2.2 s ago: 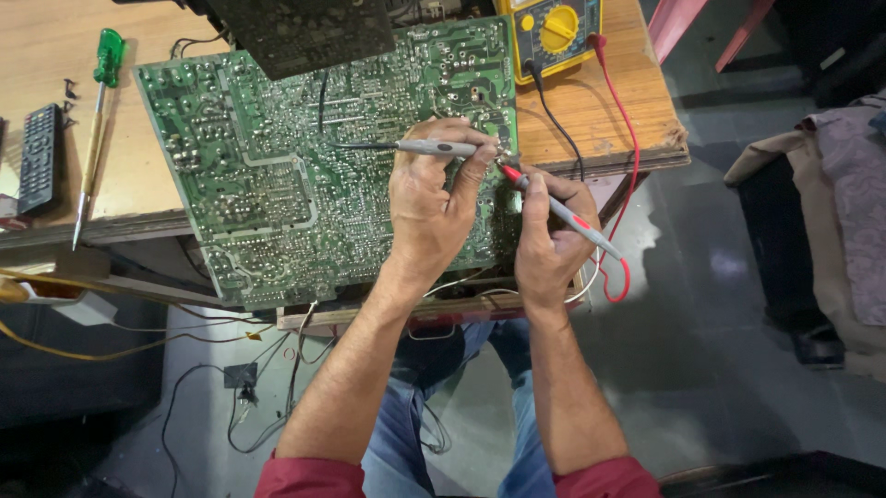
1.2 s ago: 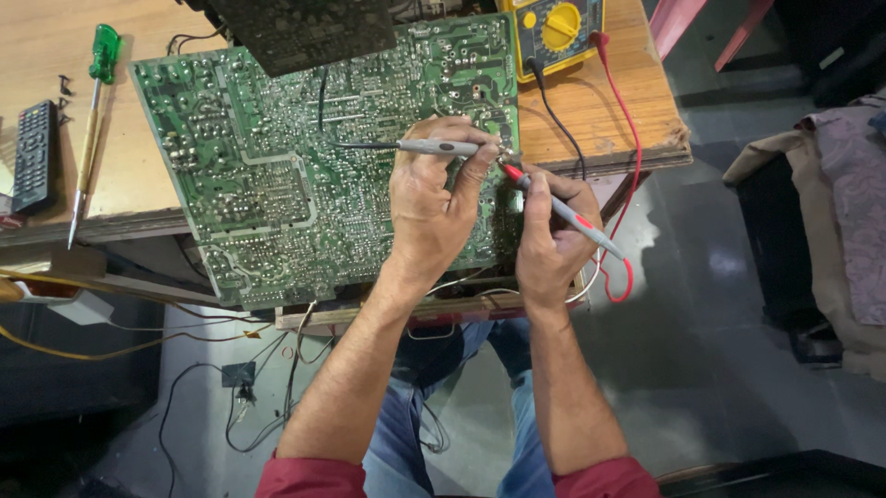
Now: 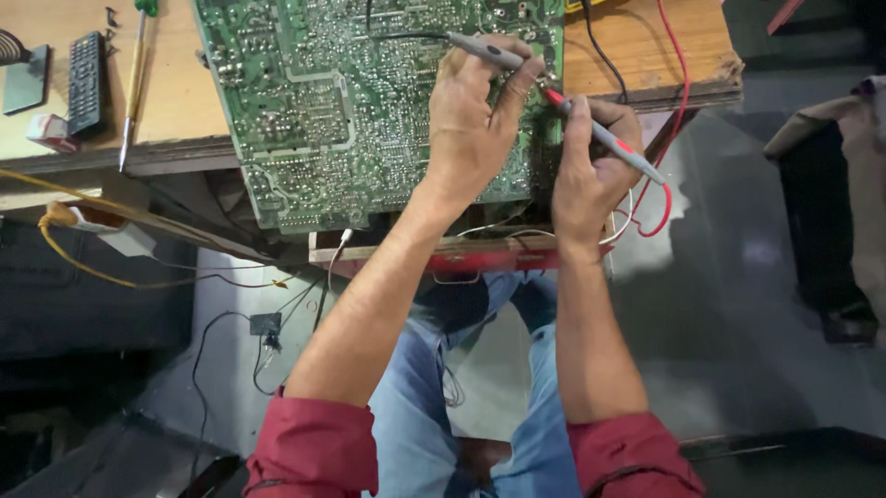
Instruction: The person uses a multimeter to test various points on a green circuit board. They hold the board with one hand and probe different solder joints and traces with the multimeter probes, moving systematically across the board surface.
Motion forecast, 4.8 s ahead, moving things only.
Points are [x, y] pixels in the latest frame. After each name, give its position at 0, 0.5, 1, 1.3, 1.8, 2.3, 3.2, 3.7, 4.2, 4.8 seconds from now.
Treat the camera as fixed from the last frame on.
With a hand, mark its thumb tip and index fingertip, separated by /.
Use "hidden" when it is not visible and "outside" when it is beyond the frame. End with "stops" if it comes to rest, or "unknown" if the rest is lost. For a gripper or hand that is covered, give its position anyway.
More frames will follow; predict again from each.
grey probe with black lead: [491, 53] [491, 48] [452, 45] [404, 72] [408, 87] [418, 82] hidden hidden hidden [443, 72]
grey and red probe with red lead: [605, 137] [602, 138] [616, 175] [594, 180] [619, 180] [617, 184] hidden hidden [634, 169] [609, 182]
left hand: [536, 69]/[522, 53] [535, 64]/[521, 50] [508, 55]/[500, 42] [460, 75]/[448, 62] [464, 86]/[452, 73] [472, 86]/[459, 78] [481, 76]/[471, 60] [481, 76]/[468, 63] [478, 78]/[466, 68] [482, 82]/[468, 84]
right hand: [582, 106]/[579, 112] [581, 105]/[579, 109] [602, 140]/[602, 140] [575, 147]/[583, 136] [600, 147]/[606, 137] [598, 151]/[604, 139] unknown

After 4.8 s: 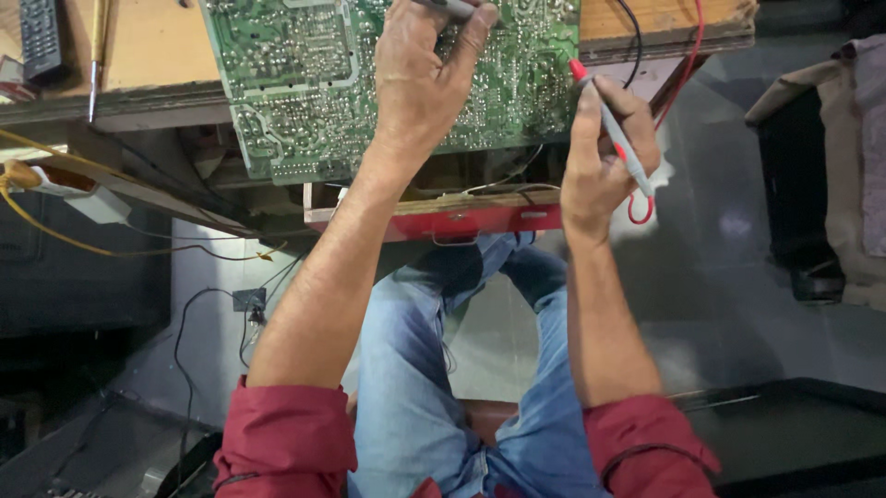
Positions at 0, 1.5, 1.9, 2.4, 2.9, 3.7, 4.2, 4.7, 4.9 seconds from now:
large green circuit board: [392, 41] [401, 27] [400, 9] [403, 12] [400, 11] [392, 19] [406, 35] [405, 54] [401, 82]
grey probe with black lead: [450, 6] [396, 147] [682, 25] [684, 163] outside hidden hidden hidden hidden
grey and red probe with red lead: [615, 131] [546, 173] [555, 147] [565, 116] [548, 162] [551, 156] [546, 155] stops
left hand: [492, 17]/[476, 20] [408, 154]/[395, 133] [620, 101]/[629, 36] [610, 207]/[614, 171] outside unknown
right hand: [591, 98]/[597, 88] [522, 134]/[530, 118] [514, 161]/[573, 105] [487, 138]/[571, 58] [506, 155]/[540, 98] [484, 161]/[577, 93] [498, 151]/[569, 94] [520, 136]/[569, 86] [518, 134]/[560, 85]

